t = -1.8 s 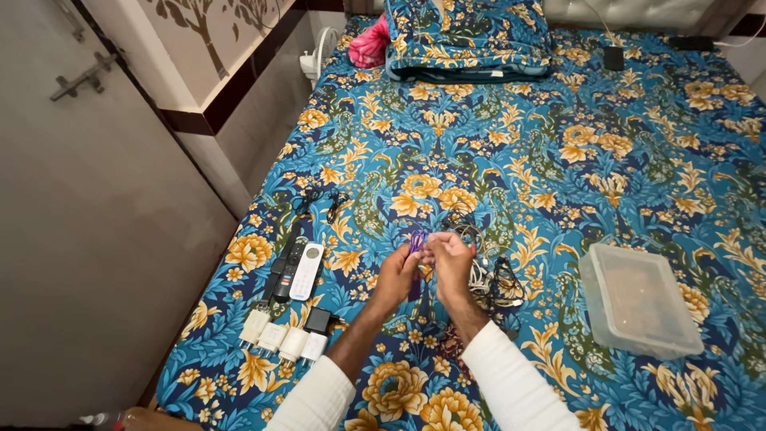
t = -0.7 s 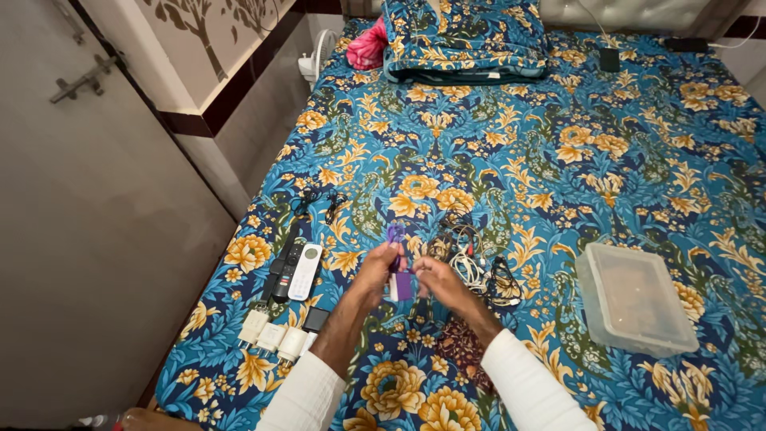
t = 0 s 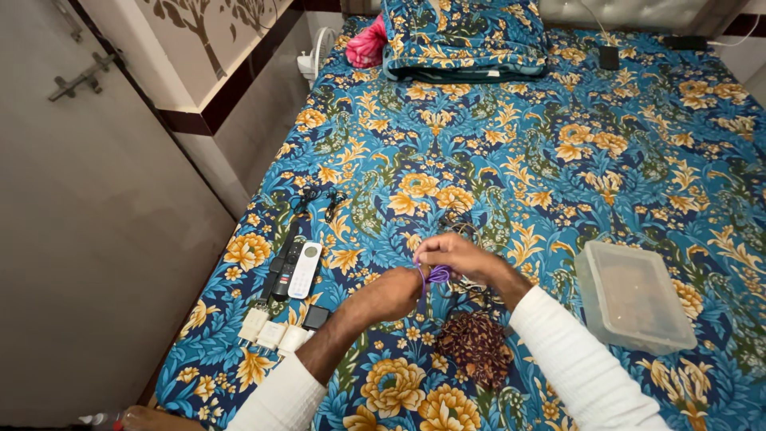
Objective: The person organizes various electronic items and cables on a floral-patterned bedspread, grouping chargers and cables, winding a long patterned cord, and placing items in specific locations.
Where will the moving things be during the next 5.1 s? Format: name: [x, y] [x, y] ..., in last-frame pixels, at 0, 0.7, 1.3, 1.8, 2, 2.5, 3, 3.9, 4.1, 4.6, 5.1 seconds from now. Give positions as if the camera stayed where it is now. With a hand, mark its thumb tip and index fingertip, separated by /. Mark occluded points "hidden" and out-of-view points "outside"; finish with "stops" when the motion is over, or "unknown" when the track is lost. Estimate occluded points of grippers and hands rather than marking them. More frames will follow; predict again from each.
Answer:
purple charger with cord: [436, 277] [415, 283] [414, 248] [417, 248] [421, 249] [417, 289] [419, 294] [415, 299] [418, 293] [426, 318] [414, 323]
left hand: [425, 288]/[423, 287] [421, 266]/[423, 276] [416, 259]/[413, 261] [418, 263]/[406, 256] [416, 266]/[409, 259] [418, 265]/[424, 263] [412, 261]/[425, 262] [416, 267]/[425, 272] [414, 260]/[421, 266] [425, 279]/[428, 285] [429, 272]/[425, 290]
right hand: [422, 258]/[416, 261] [432, 283]/[426, 277] [426, 263]/[427, 252] [422, 265]/[419, 259] [423, 264]/[422, 263] [424, 262]/[419, 266] [422, 263]/[416, 265] [418, 275]/[413, 274] [435, 270]/[429, 269] [414, 255]/[409, 249] [416, 257]/[410, 258]

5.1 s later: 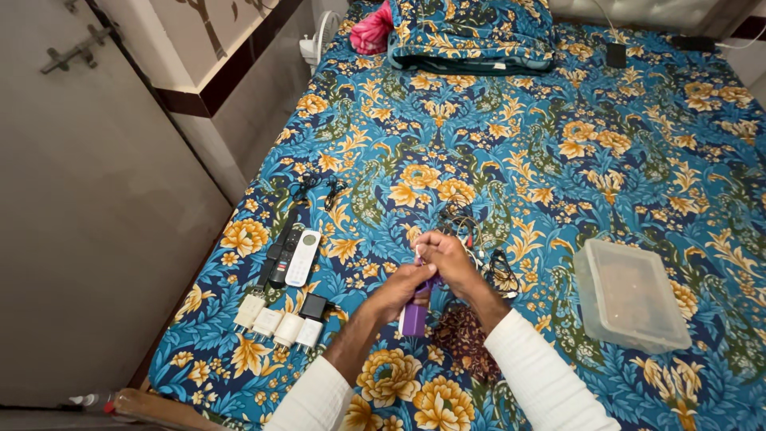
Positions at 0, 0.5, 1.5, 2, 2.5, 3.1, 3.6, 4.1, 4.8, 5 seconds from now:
purple charger with cord: [414, 312] [407, 322] [422, 293] [405, 254] [380, 265] [382, 247] [383, 233] [361, 195] [361, 178] [360, 192]
left hand: [431, 263]/[426, 280] [436, 277]/[439, 284] [418, 261]/[421, 250] [411, 244]/[410, 235] [383, 238]/[370, 230] [407, 260]/[375, 235] [398, 270]/[392, 246] [363, 224]/[362, 208] [370, 221]/[367, 195] [370, 237]/[372, 217]
right hand: [419, 247]/[412, 248] [413, 246]/[408, 245] [449, 238]/[442, 238] [421, 276]/[430, 251] [388, 263]/[390, 247] [414, 284]/[417, 262] [420, 284]/[416, 271] [419, 282]/[415, 272] stops

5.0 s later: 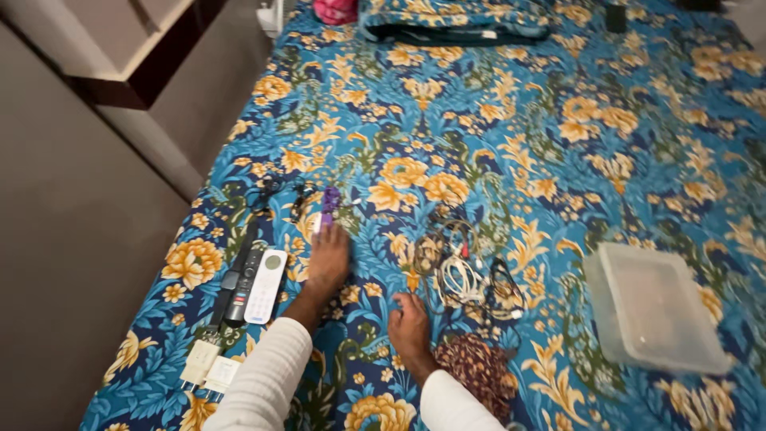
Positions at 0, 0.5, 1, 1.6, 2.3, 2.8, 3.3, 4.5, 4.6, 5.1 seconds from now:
purple charger with cord: [328, 210] [327, 225] stops
grey-brown cable with red plug: [434, 250] [434, 250] [434, 250] [431, 251] [416, 255] [443, 225] [401, 219] [375, 264] [362, 258] [356, 254]
maroon patterned cloth: [478, 372] [478, 372] [478, 372] [478, 372] [478, 372] [478, 372] [478, 372] [478, 372] [465, 378] [421, 311]
left hand: [346, 251]/[347, 227] [365, 264]/[368, 245] [429, 320]/[437, 309] [396, 274]/[381, 277] [323, 209]/[325, 217] [267, 234]/[272, 236] [330, 260]/[335, 268] [433, 311]/[437, 306] [417, 308]/[421, 311] [440, 334]/[445, 329]
right hand: [399, 307]/[396, 296] [403, 307]/[400, 296] [460, 336]/[450, 324] [481, 232]/[477, 231] [507, 299]/[519, 317] [624, 240]/[612, 239] [492, 162]/[483, 146] [461, 310]/[468, 296] [446, 383]/[455, 334] [424, 295]/[416, 274]

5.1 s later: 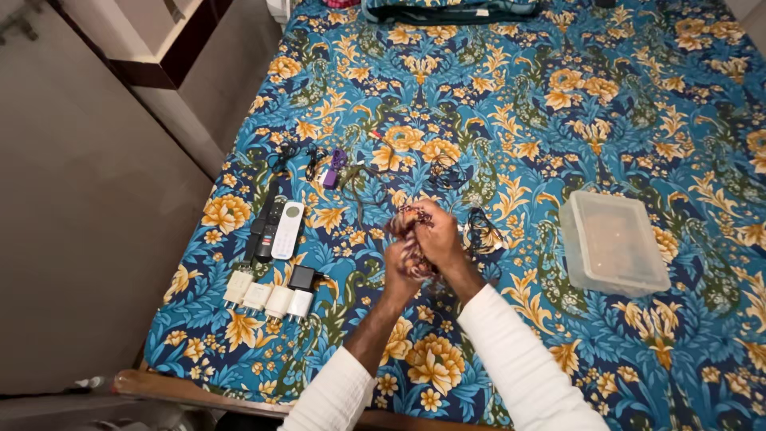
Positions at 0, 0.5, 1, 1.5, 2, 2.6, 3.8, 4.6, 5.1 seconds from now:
grey-brown cable with red plug: [360, 198] [413, 211] [411, 182] [382, 200] [405, 218] [383, 221] [390, 219] [403, 208] [411, 200]
maroon patterned cloth: [413, 241] [444, 248] [418, 245] [426, 348] [403, 271] [392, 329] [404, 327] [392, 295] [415, 293]
left hand: [427, 255]/[430, 250] [413, 223]/[410, 208] [406, 159]/[416, 162] [349, 114]/[353, 109] [384, 218]/[396, 230] [358, 153]/[364, 151] [357, 143]/[362, 144] [393, 144]/[399, 152] [381, 198]/[384, 185]
right hand: [413, 220]/[407, 204] [417, 235]/[417, 229] [415, 216]/[407, 207] [422, 313]/[412, 316] [404, 239]/[396, 243] [408, 294]/[394, 294] [408, 289]/[398, 295] [395, 257]/[388, 262] [414, 254]/[404, 261]

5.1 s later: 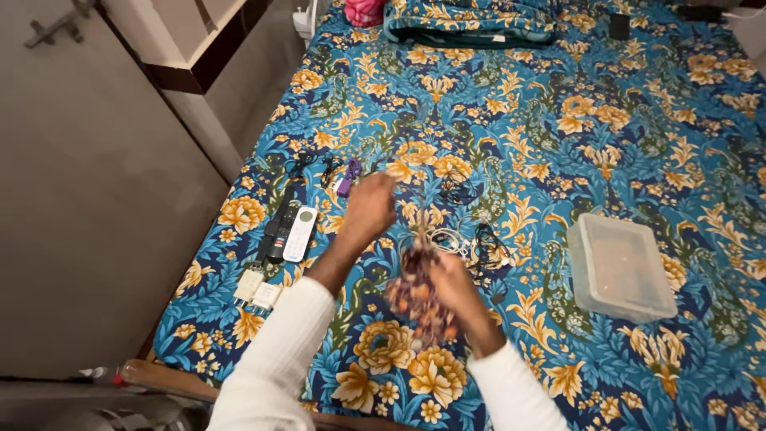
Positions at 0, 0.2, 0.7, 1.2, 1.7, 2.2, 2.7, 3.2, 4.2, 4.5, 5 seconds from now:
grey-brown cable with red plug: [419, 204] [411, 178] [408, 201] [398, 190] [359, 198] [396, 226] [401, 235] [410, 227] [411, 222] [407, 233] [403, 221]
maroon patterned cloth: [420, 295] [427, 257] [428, 257] [426, 268] [419, 234] [452, 242] [408, 222] [449, 214] [425, 232] [410, 230] [446, 288]
left hand: [389, 200]/[393, 187] [410, 228]/[430, 209] [410, 205]/[399, 197] [379, 205]/[387, 185] [417, 217]/[420, 219] [384, 221]/[390, 222] [410, 248]/[410, 242] [400, 232]/[400, 232] [405, 235]/[412, 240] [406, 235]/[408, 240] [399, 228]/[405, 235]
right hand: [420, 257]/[410, 263] [425, 223]/[415, 227] [418, 222]/[408, 221] [429, 236]/[415, 225] [427, 207]/[420, 204] [463, 230]/[451, 225] [414, 209]/[410, 202] [469, 190]/[452, 190] [424, 209]/[411, 200] [417, 202]/[415, 212] [442, 261]/[442, 271]

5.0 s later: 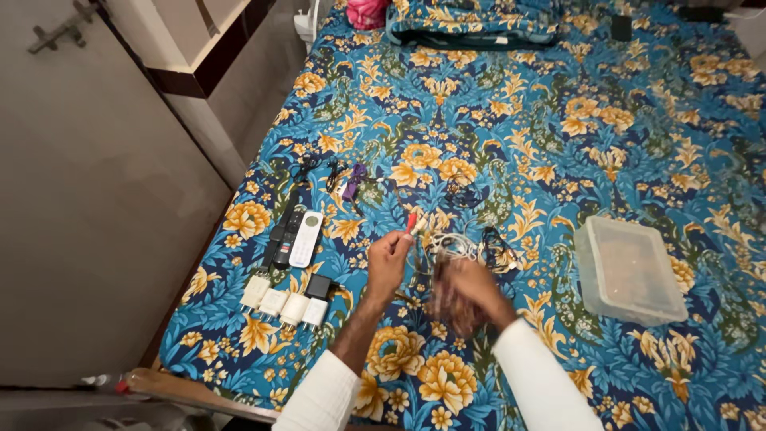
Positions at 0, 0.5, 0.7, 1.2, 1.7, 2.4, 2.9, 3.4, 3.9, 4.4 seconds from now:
grey-brown cable with red plug: [410, 229] [425, 244] [433, 224] [436, 252] [474, 252] [441, 230] [443, 222] [445, 220] [427, 229] [450, 253]
maroon patterned cloth: [456, 297] [472, 363] stops
left hand: [406, 236]/[412, 243] [429, 253]/[425, 263] [419, 231]/[422, 248] [432, 233]/[449, 217] [459, 267]/[446, 242] [429, 217]/[435, 218] [432, 212]/[439, 219] [444, 217]/[432, 205] [431, 196]/[434, 211] [445, 269]/[446, 252]
right hand: [447, 269]/[447, 279] [439, 260]/[415, 223] [457, 234]/[450, 230] [443, 232]/[425, 238] [522, 200]/[505, 209] [438, 246]/[441, 227] [436, 233]/[441, 242] [436, 235]/[434, 234] [422, 233]/[419, 217] [471, 187]/[459, 195]

